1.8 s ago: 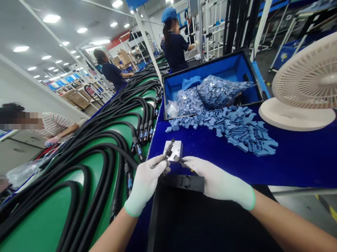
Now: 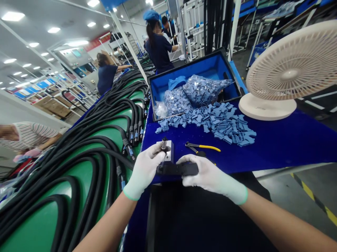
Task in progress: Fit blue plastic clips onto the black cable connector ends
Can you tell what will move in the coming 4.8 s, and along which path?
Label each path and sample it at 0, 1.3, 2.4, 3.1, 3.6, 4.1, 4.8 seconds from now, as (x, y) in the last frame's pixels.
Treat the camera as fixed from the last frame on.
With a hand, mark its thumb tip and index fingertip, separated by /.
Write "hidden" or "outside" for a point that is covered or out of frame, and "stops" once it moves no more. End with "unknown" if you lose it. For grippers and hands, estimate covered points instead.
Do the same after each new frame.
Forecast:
yellow-handled cutting pliers: (202, 148) (202, 148) (202, 148) (202, 148) (202, 148) (202, 148) (193, 147)
black corrugated cable with connector: (164, 169) (102, 150) (136, 133) outside stops
black corrugated cable with connector: hidden hidden hidden hidden outside (99, 197) (157, 183)
blue plastic clip: hidden hidden (151, 147) outside stops
left hand: (167, 154)/(170, 145) (121, 146)/(123, 142) (148, 136)/(148, 133) outside outside unknown
right hand: (185, 182)/(179, 163) (163, 133)/(163, 129) (150, 154)/(157, 152) (155, 154)/(155, 152) (140, 185)/(139, 182) (143, 228)/(136, 217) (198, 157)/(197, 155)

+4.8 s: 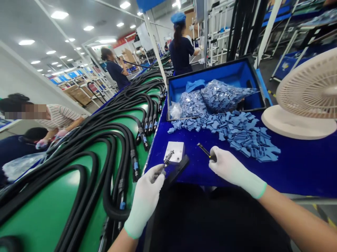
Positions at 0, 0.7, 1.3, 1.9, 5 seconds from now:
yellow-handled cutting pliers: (206, 152) (187, 176) (187, 173) (201, 163) (201, 163)
black corrugated cable with connector: (167, 181) (169, 180) (162, 187) (166, 188) (152, 125)
left hand: (165, 172)/(164, 165) (167, 169)/(167, 163) (173, 155)/(176, 152) (175, 156)/(180, 152) (165, 132)/(163, 128)
right hand: (212, 163)/(211, 161) (191, 178)/(171, 170) (185, 176)/(184, 174) (197, 177)/(191, 160) (166, 149)/(168, 148)

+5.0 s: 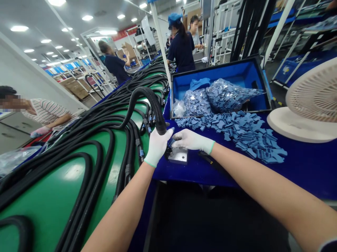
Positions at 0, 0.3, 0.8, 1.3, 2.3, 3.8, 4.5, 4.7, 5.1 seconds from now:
yellow-handled cutting pliers: (212, 162) (212, 162) (212, 162) (212, 162) (212, 162) (195, 165) (198, 164) (194, 165) (202, 153)
black corrugated cable with connector: (160, 122) (160, 124) (163, 123) (160, 126) outside outside hidden hidden hidden
black corrugated cable with connector: hidden hidden hidden hidden outside (181, 178) (188, 176) (190, 179) (188, 169)
blue plastic clip: hidden (172, 141) (171, 143) (169, 146) outside outside hidden hidden hidden
left hand: (173, 130)/(170, 125) (173, 130)/(171, 126) (174, 131)/(172, 125) (171, 133)/(169, 129) outside (183, 159)/(183, 154) (194, 148)/(195, 139) (194, 148)/(197, 142) (191, 146)/(187, 137)
right hand: (173, 147)/(175, 146) (172, 148)/(177, 147) (172, 150)/(180, 148) (171, 153)/(175, 151) (158, 186)/(154, 179) (205, 176)/(189, 171) (205, 175)/(199, 169) (200, 169)/(200, 170) (219, 170)/(209, 154)

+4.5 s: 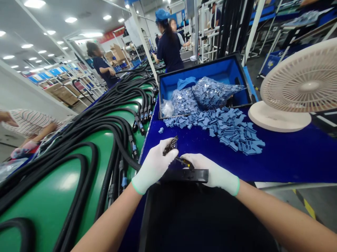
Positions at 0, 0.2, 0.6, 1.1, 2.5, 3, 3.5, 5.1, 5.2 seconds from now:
yellow-handled cutting pliers: (184, 162) (183, 164) (191, 151) (204, 156) stops
black corrugated cable with connector: (168, 175) (171, 178) (170, 169) (190, 170) (132, 129) (144, 129) (142, 129) outside hidden
black corrugated cable with connector: hidden hidden hidden hidden hidden hidden hidden (115, 188) (125, 181)
blue plastic clip: hidden hidden hidden hidden (164, 127) (164, 142) (152, 147) outside hidden
left hand: (174, 148)/(176, 139) (174, 148)/(178, 141) (171, 146)/(169, 137) (186, 172)/(193, 172) (148, 130)/(148, 127) (156, 132)/(154, 129) (157, 133)/(155, 129) (91, 186)/(93, 180) unknown
right hand: (186, 173)/(180, 167) (184, 168)/(185, 168) (201, 166)/(191, 152) (192, 182)/(188, 164) (167, 132)/(164, 130) (168, 146)/(166, 147) (154, 153)/(162, 152) (153, 208)/(142, 195) (164, 201)/(152, 191)

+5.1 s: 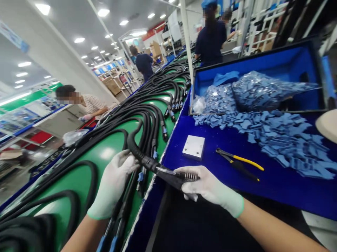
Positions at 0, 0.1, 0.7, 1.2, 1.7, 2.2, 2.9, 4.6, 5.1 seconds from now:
yellow-handled cutting pliers: (239, 163) (239, 163) (227, 155) (204, 156) (203, 155) (204, 154) (237, 161) stops
black corrugated cable with connector: (150, 165) (158, 161) (191, 177) (190, 167) (192, 167) (195, 158) (210, 160) (173, 116) (176, 119)
blue plastic clip: hidden hidden hidden hidden hidden hidden hidden (212, 127) (193, 135)
right hand: (181, 192)/(171, 177) (191, 189)/(180, 177) (240, 164)/(241, 165) (209, 167)/(192, 158) (210, 166)/(205, 166) (213, 162)/(211, 162) (215, 170)/(212, 152) (214, 131)/(212, 125) (196, 140)/(191, 138)

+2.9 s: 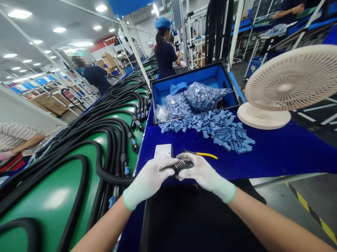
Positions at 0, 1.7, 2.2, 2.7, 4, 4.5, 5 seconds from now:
yellow-handled cutting pliers: (201, 155) (201, 155) (201, 155) (201, 155) (201, 155) (201, 155) (191, 154)
black corrugated cable with connector: (176, 168) (131, 134) (137, 136) (138, 135) outside hidden hidden
black corrugated cable with connector: hidden hidden hidden hidden (78, 206) (167, 202) (161, 188)
blue plastic clip: hidden (174, 135) (157, 148) (148, 152) outside hidden hidden
left hand: (173, 168)/(181, 160) (146, 135)/(146, 132) (151, 138)/(150, 136) (150, 139)/(149, 136) (59, 176)/(60, 179) (159, 205)/(166, 202) (155, 173)/(156, 164)
right hand: (181, 176)/(176, 159) (178, 137)/(176, 132) (162, 152)/(157, 151) (151, 157)/(159, 154) outside/(108, 217) (183, 222)/(174, 216) (198, 161)/(199, 163)

